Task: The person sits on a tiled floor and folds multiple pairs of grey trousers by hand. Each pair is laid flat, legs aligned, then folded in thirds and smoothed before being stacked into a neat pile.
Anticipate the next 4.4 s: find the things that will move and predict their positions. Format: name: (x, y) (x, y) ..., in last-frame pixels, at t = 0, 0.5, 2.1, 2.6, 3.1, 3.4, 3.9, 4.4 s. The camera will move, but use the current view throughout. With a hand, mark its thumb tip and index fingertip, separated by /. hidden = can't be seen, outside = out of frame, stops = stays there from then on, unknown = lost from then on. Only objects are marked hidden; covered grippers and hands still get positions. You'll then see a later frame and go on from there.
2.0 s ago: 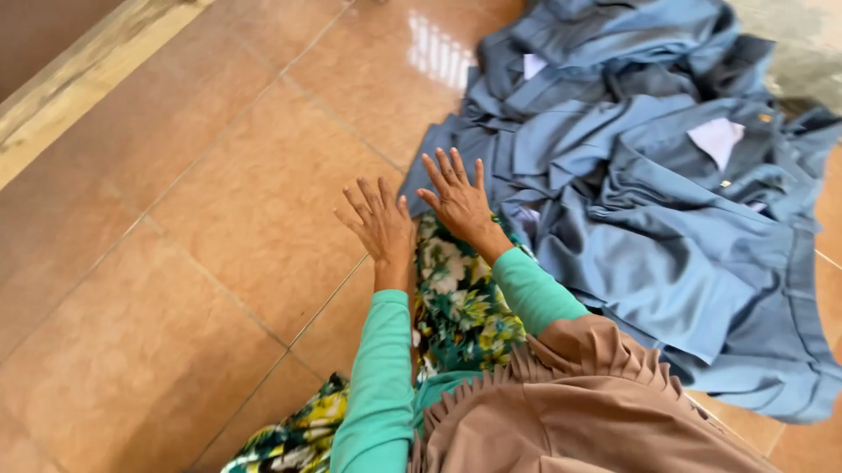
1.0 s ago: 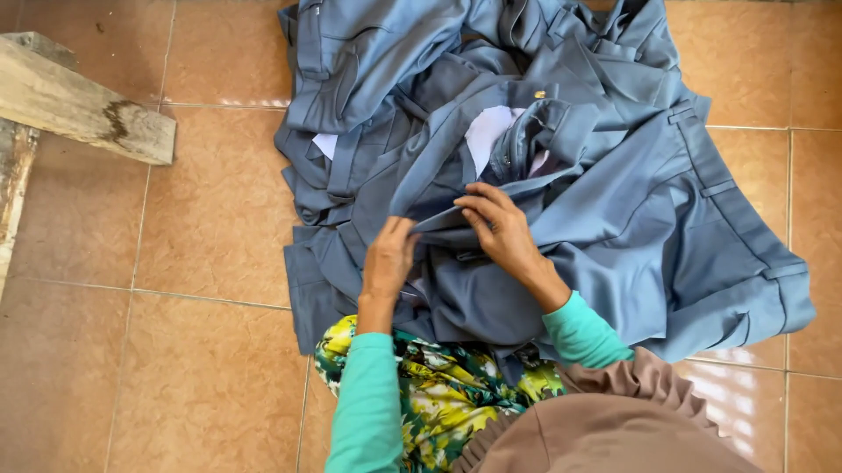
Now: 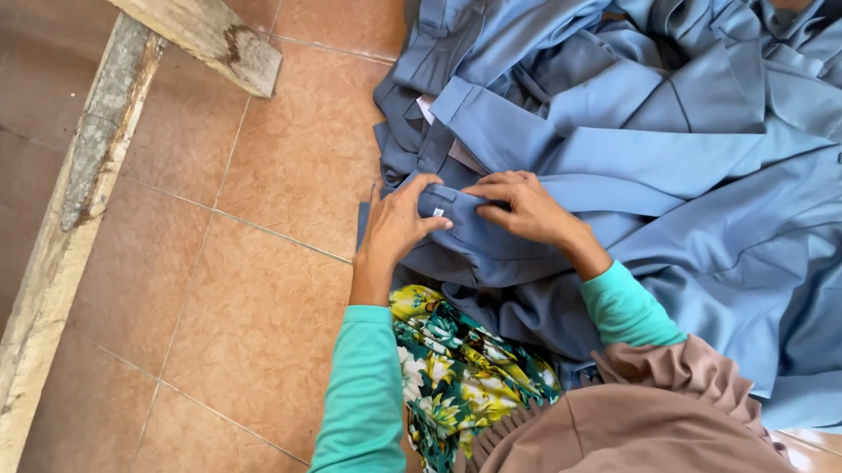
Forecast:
grey trousers with white size tag: (605, 191) (574, 175) (343, 162) (385, 241) (314, 322) (297, 364) (285, 405) (266, 451)
left hand: (450, 227)/(441, 183) (420, 192)/(396, 168) (177, 229)/(129, 242) (290, 384)/(291, 389) outside outside (274, 465)/(310, 441) outside
right hand: (476, 211)/(465, 193) (472, 129)/(458, 136) unknown

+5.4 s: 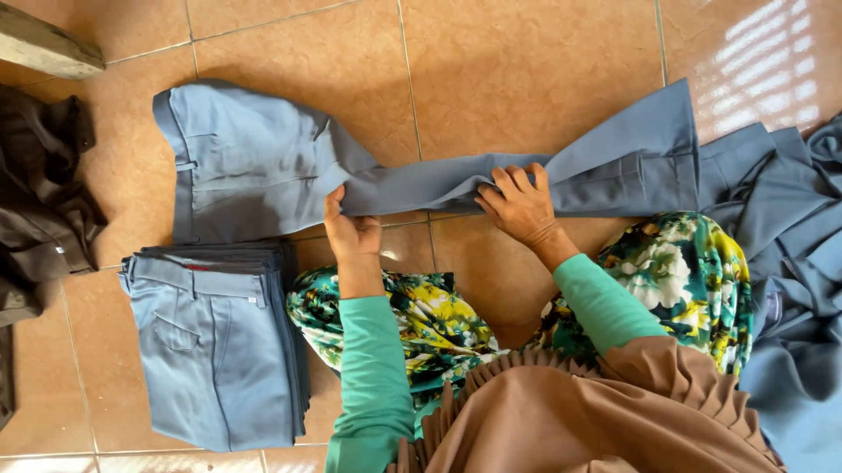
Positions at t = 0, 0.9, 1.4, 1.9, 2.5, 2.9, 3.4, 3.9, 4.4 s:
grey trousers with white size tag: (414, 181) (374, 170) (395, 135) (383, 172) (387, 174) (394, 173) (401, 172) (399, 168) (432, 173)
left hand: (339, 186)/(346, 184) (253, 187)/(262, 181) (231, 120)/(233, 116) (261, 211)/(250, 229) (426, 216)/(421, 192) (397, 133)/(410, 116) (405, 126)/(395, 120) (418, 120)/(405, 93) (471, 196)/(465, 177)
right hand: (477, 193)/(485, 189) (560, 142)/(567, 137) (641, 78)/(627, 71) (555, 229)/(533, 223) (579, 186)/(603, 175) (600, 163)/(622, 146) (589, 166)/(608, 167) (586, 193)/(623, 178) (649, 170)/(659, 148)

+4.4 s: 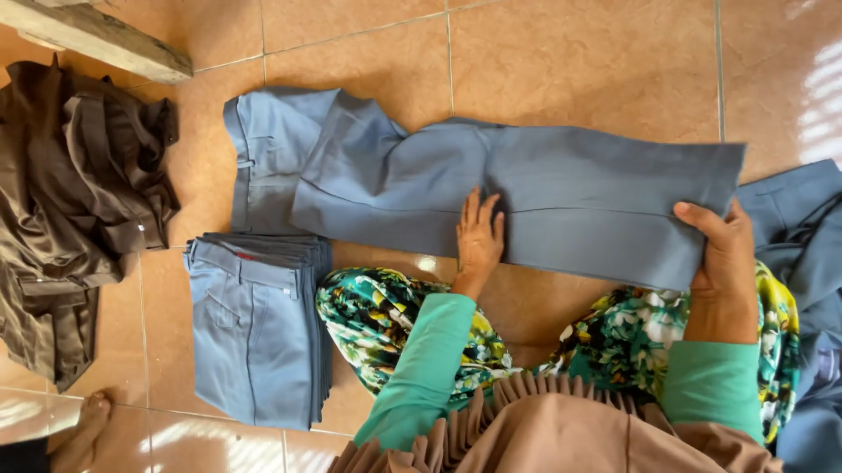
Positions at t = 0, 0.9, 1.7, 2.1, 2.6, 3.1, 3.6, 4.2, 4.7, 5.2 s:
grey trousers with white size tag: (460, 191) (450, 180) (479, 185) (520, 187) (510, 189) (496, 192) (499, 193) (499, 194) (517, 191) (464, 228)
left hand: (499, 215)/(495, 196) (421, 188)/(453, 194) (479, 223)/(475, 197) (585, 225)/(591, 218) (446, 205)/(438, 188) (480, 215)/(467, 186) (507, 173)/(504, 143) (424, 163)/(404, 145) (449, 224)/(424, 226) (409, 267)/(416, 254)
right hand: (677, 206)/(692, 184) (515, 203)/(521, 184) (635, 201)/(653, 161) (566, 169)/(595, 115) (551, 200)/(550, 181) (487, 228)/(493, 201) (503, 168)/(511, 142) (569, 123)/(594, 90) (511, 275)/(532, 214) (538, 297)/(503, 255)

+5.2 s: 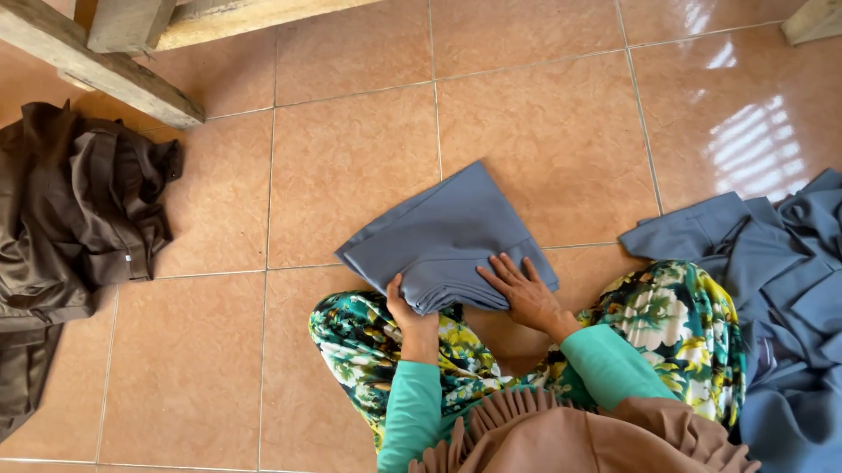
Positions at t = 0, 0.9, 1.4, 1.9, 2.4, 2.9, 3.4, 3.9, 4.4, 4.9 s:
grey trousers with white size tag: (447, 243) (463, 209) (463, 212) (464, 210) (464, 212) (465, 205) (464, 210) (463, 214) (416, 233) (197, 304)
left hand: (400, 273)/(405, 266) (397, 265)/(392, 242) (394, 280)/(390, 275) (391, 290)/(391, 279) (389, 288)/(386, 275) (479, 246)/(467, 222) (408, 237)/(378, 222) (485, 274)/(479, 291) (398, 274)/(395, 264) (184, 376)/(181, 366)
right hand: (514, 309)/(482, 270) (540, 259)/(540, 251) (541, 299)/(550, 293) (548, 295)/(555, 290) (547, 300)/(553, 296) (476, 252)/(487, 224) (517, 241)/(530, 217) (505, 264)/(549, 241) (522, 195)/(524, 198) (283, 209)/(283, 183)

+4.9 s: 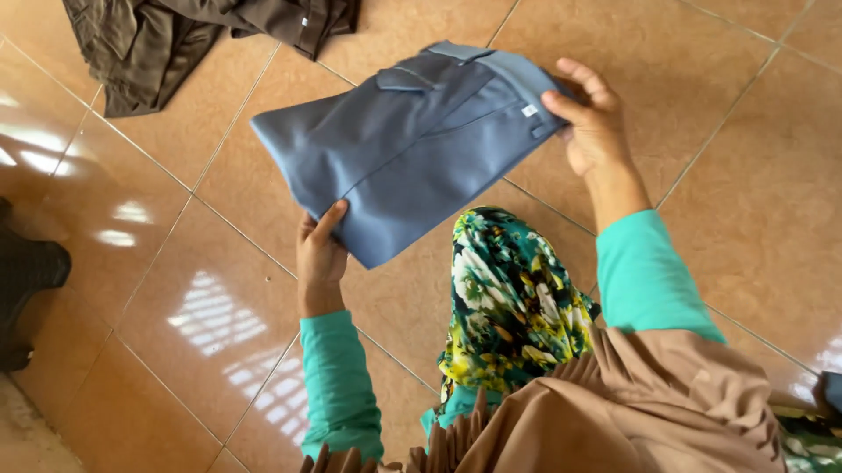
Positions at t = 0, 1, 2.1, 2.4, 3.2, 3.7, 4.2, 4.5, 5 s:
grey trousers with white size tag: (408, 147) (381, 188) (535, 184) stops
left hand: (342, 202)/(337, 186) (371, 280)/(340, 277) (551, 153)/(530, 118) (636, 176)/(628, 135) outside outside outside outside outside
right hand: (545, 97)/(560, 62) (472, 182)/(479, 173) (565, 173)/(592, 135) (654, 195)/(695, 164) outside outside outside outside outside

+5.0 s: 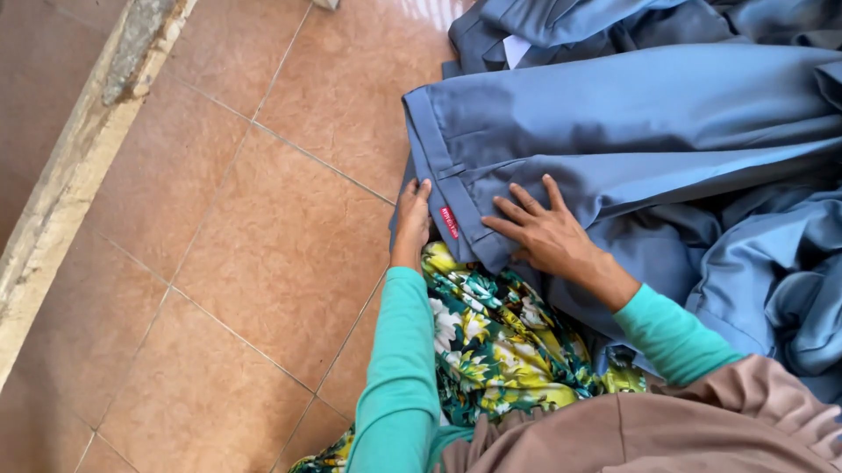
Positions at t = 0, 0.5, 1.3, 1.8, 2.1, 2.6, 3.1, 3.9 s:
grey trousers with red label: (631, 138) (608, 137) (570, 149) (570, 134) (500, 152) (359, 219) (336, 272) (303, 318)
left hand: (428, 176)/(418, 173) (471, 235)/(467, 232) (417, 222)/(391, 215) (385, 210)/(379, 194) (325, 253)/(322, 242) (249, 392)/(246, 383) (232, 465)/(218, 472) (269, 417)/(291, 411)
right hand: (516, 258)/(488, 220) (472, 182)/(477, 158) (427, 254)/(428, 254) (531, 209)/(512, 198) (437, 210)/(423, 204) (302, 320)/(284, 314) (333, 353)/(315, 354) (359, 323)/(350, 323)

